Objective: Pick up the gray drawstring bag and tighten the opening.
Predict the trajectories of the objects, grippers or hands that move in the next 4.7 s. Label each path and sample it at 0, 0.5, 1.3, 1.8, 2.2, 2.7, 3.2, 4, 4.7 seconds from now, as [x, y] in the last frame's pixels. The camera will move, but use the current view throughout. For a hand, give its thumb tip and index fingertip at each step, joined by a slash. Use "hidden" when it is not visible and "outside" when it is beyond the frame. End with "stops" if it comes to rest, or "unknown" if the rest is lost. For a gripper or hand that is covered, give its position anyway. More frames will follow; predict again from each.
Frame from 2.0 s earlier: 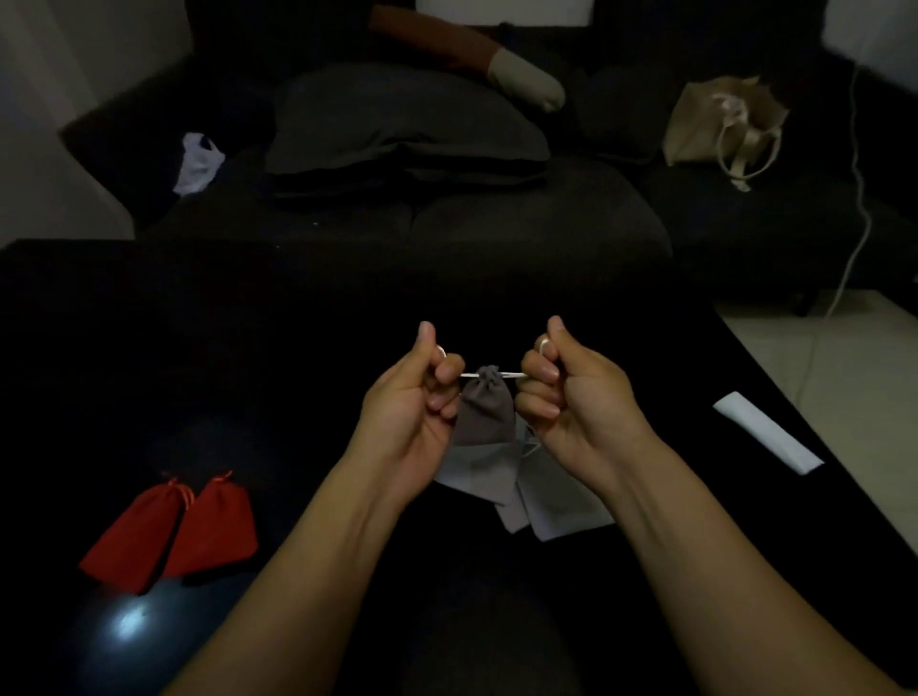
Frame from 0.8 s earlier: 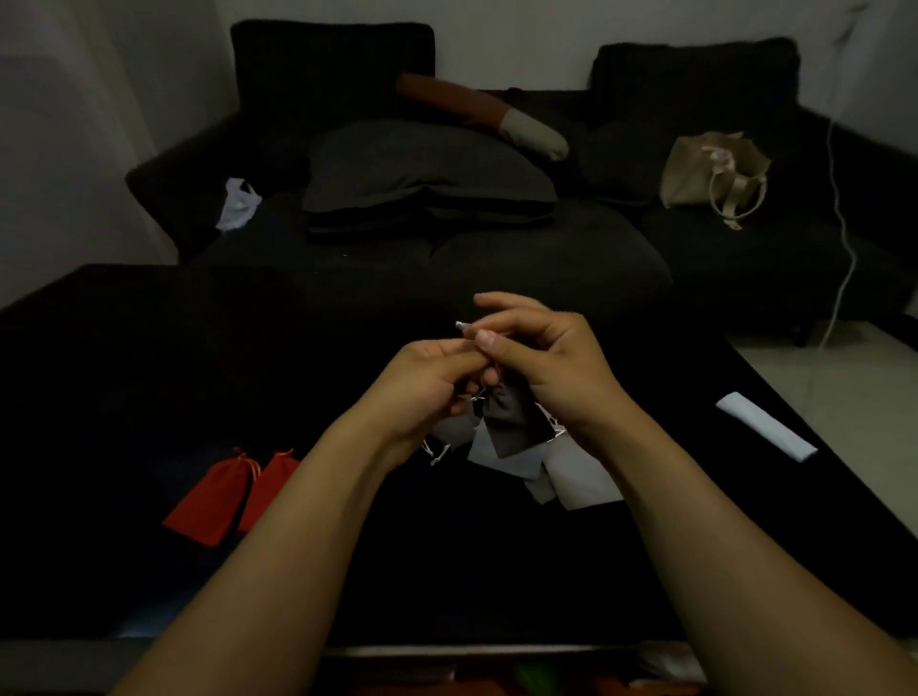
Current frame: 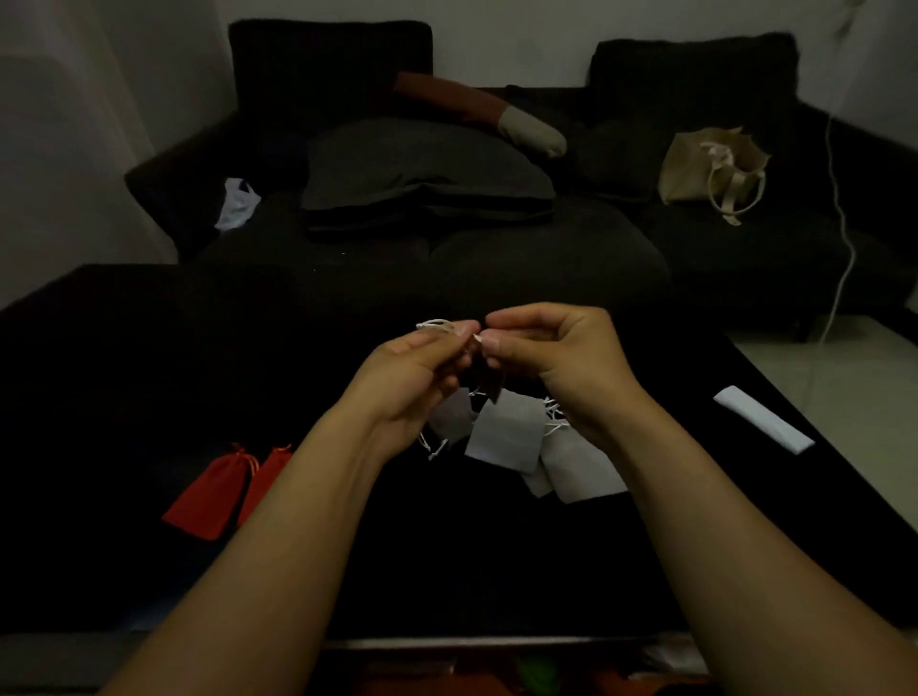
gray drawstring bag: [482, 376] [476, 352] [471, 387] [506, 414] [502, 421] [510, 414] [490, 395] [484, 392] [472, 382]
left hand: [470, 335]/[482, 331] [466, 354]/[461, 326] [462, 343]/[457, 329] [489, 361]/[481, 333] [484, 366]/[489, 350] [481, 368]/[481, 354] [475, 355]/[476, 337] [444, 350]/[452, 362] [453, 286]/[474, 326]
right hand: [489, 345]/[489, 322] [468, 387]/[453, 335] [479, 343]/[458, 354] [501, 370]/[488, 373] [495, 375]/[487, 375] [477, 358]/[477, 374] [468, 351]/[469, 362] [513, 355]/[500, 360] [510, 310]/[519, 325]

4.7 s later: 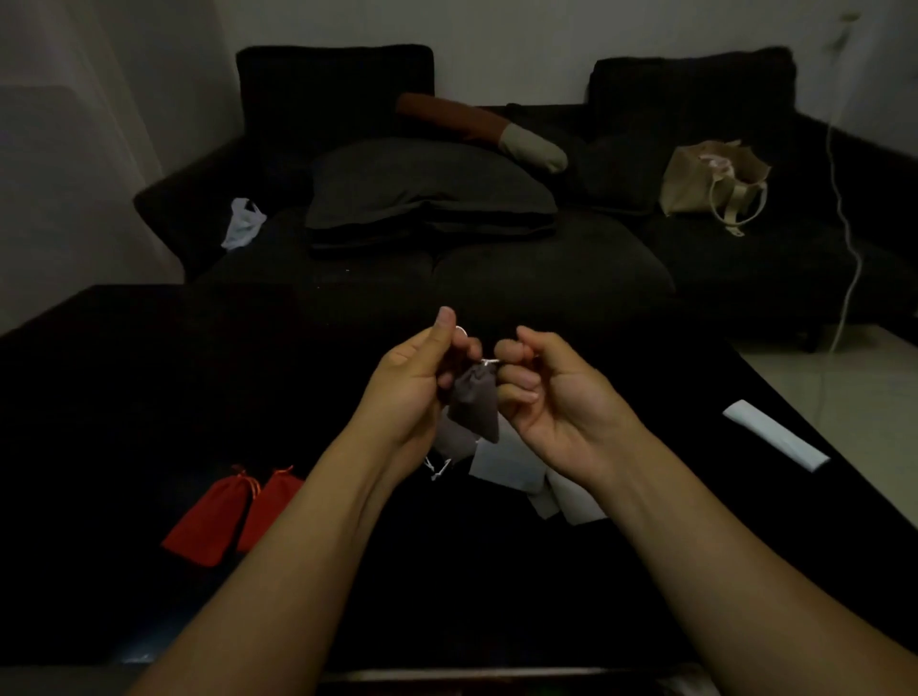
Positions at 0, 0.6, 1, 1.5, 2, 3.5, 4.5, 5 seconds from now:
gray drawstring bag: [475, 403] [492, 401] [493, 377] [477, 402] [478, 429] [482, 395] [500, 445] [472, 423]
left hand: [454, 307]/[476, 347] [462, 319]/[491, 340] [474, 341]/[497, 347] [470, 333]/[497, 343] [484, 375]/[499, 371] [474, 364]/[479, 348] [496, 391]/[493, 349] [474, 374]/[470, 359]
right hand: [512, 329]/[522, 345] [523, 317]/[521, 343] [520, 328]/[518, 348] [510, 349]/[482, 358] [497, 369]/[486, 348] [504, 373]/[494, 368] [504, 369]/[480, 356] [500, 390]/[485, 383]

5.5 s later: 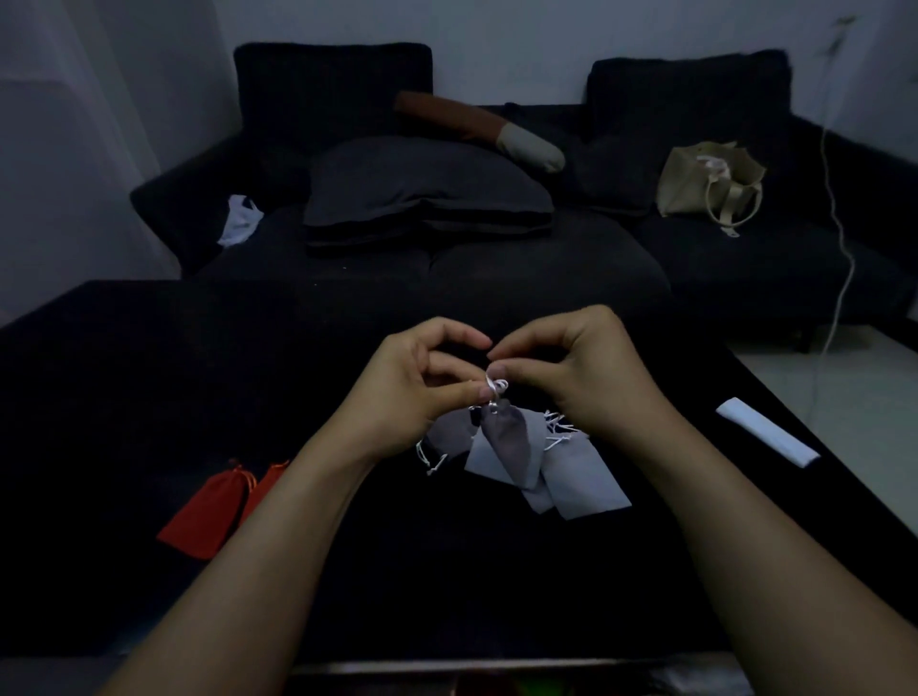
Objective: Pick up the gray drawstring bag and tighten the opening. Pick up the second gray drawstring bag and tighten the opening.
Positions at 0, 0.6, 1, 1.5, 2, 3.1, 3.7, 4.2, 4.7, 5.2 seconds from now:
gray drawstring bag: [506, 441] [494, 406] [500, 410] [492, 411] [493, 414] [467, 384] hidden hidden hidden hidden
gray drawstring bag: [450, 432] [450, 432] [450, 432] [450, 432] [450, 432] [450, 432] [427, 427] [452, 368] [486, 358] [498, 376]
left hand: [492, 392]/[489, 345] [478, 356]/[488, 347] [479, 359]/[489, 344] [472, 357]/[473, 339] [487, 364]/[482, 348] [438, 335]/[456, 346] [311, 456]/[283, 432] [420, 369]/[425, 395] [480, 368]/[480, 370] [469, 366]/[473, 394]
right hand: [491, 369]/[489, 359] [495, 357]/[485, 362] [486, 375]/[479, 366] [484, 367]/[464, 371] [487, 348]/[475, 369] [480, 345]/[471, 357] [434, 452]/[455, 441] [475, 362]/[465, 366] [507, 352]/[510, 389] [518, 341]/[527, 383]

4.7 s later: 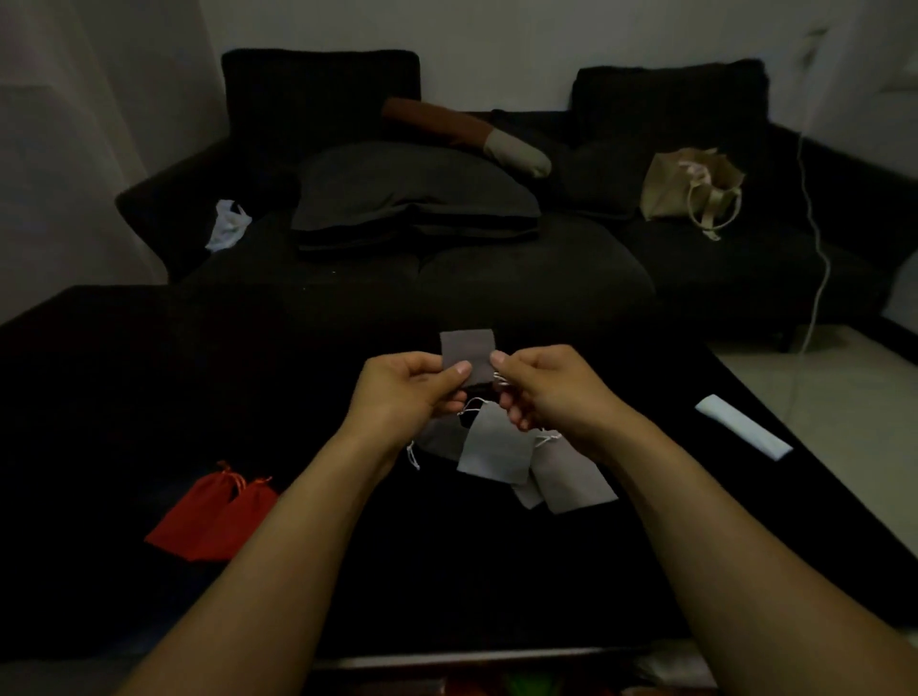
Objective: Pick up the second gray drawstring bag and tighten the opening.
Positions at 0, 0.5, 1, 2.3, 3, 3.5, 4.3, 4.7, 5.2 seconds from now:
gray drawstring bag: [468, 356] [479, 373] [454, 377] [453, 389] [447, 436] [443, 457] [475, 440] [474, 417] [470, 416]
left hand: [465, 368]/[466, 370] [454, 366]/[458, 393] [417, 325]/[413, 362] [431, 318]/[456, 318] [449, 337]/[471, 370] [489, 374]/[509, 400] [477, 363]/[488, 390] [463, 348]/[476, 350] [461, 358]/[471, 337]
right hand: [490, 351]/[494, 387] [501, 341]/[510, 381] [508, 339]/[512, 371] [482, 328]/[471, 315] [477, 336]/[458, 333] [477, 358]/[463, 348] [483, 354]/[485, 343] [481, 368]/[473, 358] [476, 377]/[458, 364]

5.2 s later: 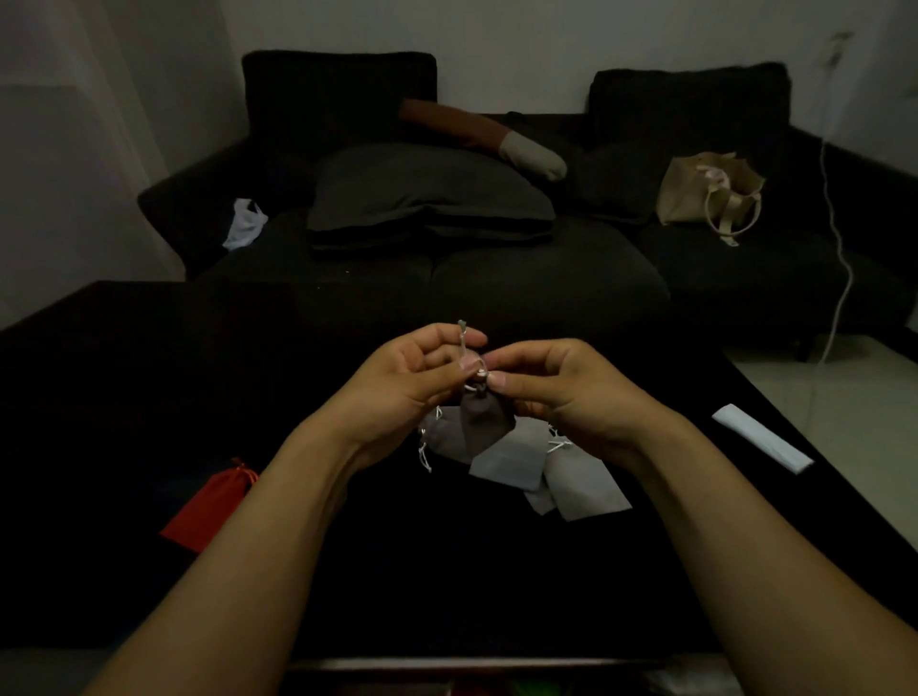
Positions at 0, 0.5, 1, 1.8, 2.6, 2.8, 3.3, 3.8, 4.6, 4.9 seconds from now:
gray drawstring bag: [486, 420] [504, 418] [498, 410] [490, 345] [492, 420] [475, 427] [456, 420] [463, 428] [450, 444] [457, 437]
left hand: [478, 362]/[488, 341] [478, 376]/[476, 355] [472, 349]/[478, 326] [445, 305]/[459, 310] [480, 386]/[485, 385] [476, 381]/[482, 389] [484, 360]/[490, 378] [470, 376]/[483, 373] [477, 387]/[485, 382] [479, 380]/[487, 370]
right hand: [492, 381]/[473, 368] [485, 389]/[484, 380] [487, 353]/[470, 356] [532, 298]/[535, 322] [495, 377]/[489, 350] [494, 387]/[490, 395] [484, 392]/[488, 395] [485, 384]/[477, 366] [487, 391]/[486, 385] [491, 380]/[489, 380]

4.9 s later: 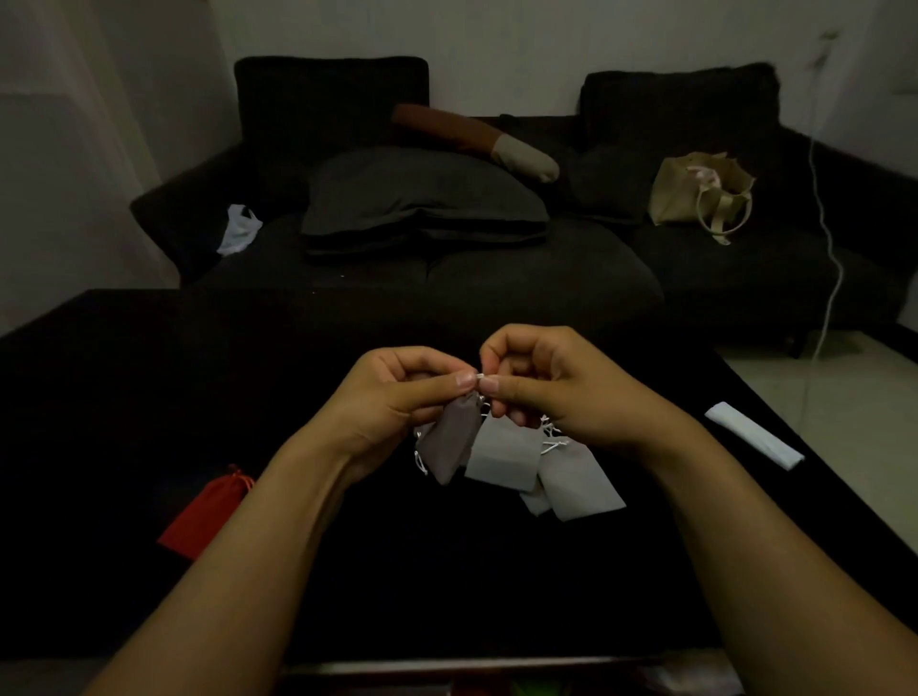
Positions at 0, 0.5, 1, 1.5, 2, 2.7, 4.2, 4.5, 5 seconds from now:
gray drawstring bag: [450, 439] [450, 440] [492, 432] [489, 416] [489, 420] [486, 434] [471, 384] [446, 411] [319, 465]
left hand: [471, 383]/[479, 372] [470, 390]/[464, 360] [488, 383]/[484, 345] [479, 360]/[489, 351] [481, 364]/[481, 347] [477, 382]/[491, 359] [481, 368]/[473, 343] [408, 333]/[436, 365] [294, 429]/[284, 413]
right hand: [483, 383]/[481, 382] [481, 399]/[471, 394] [495, 375]/[484, 373] [498, 370]/[485, 367] [492, 371]/[475, 378] [481, 361]/[475, 387] [496, 339]/[484, 353] [468, 355]/[456, 371] [424, 462]/[418, 436]

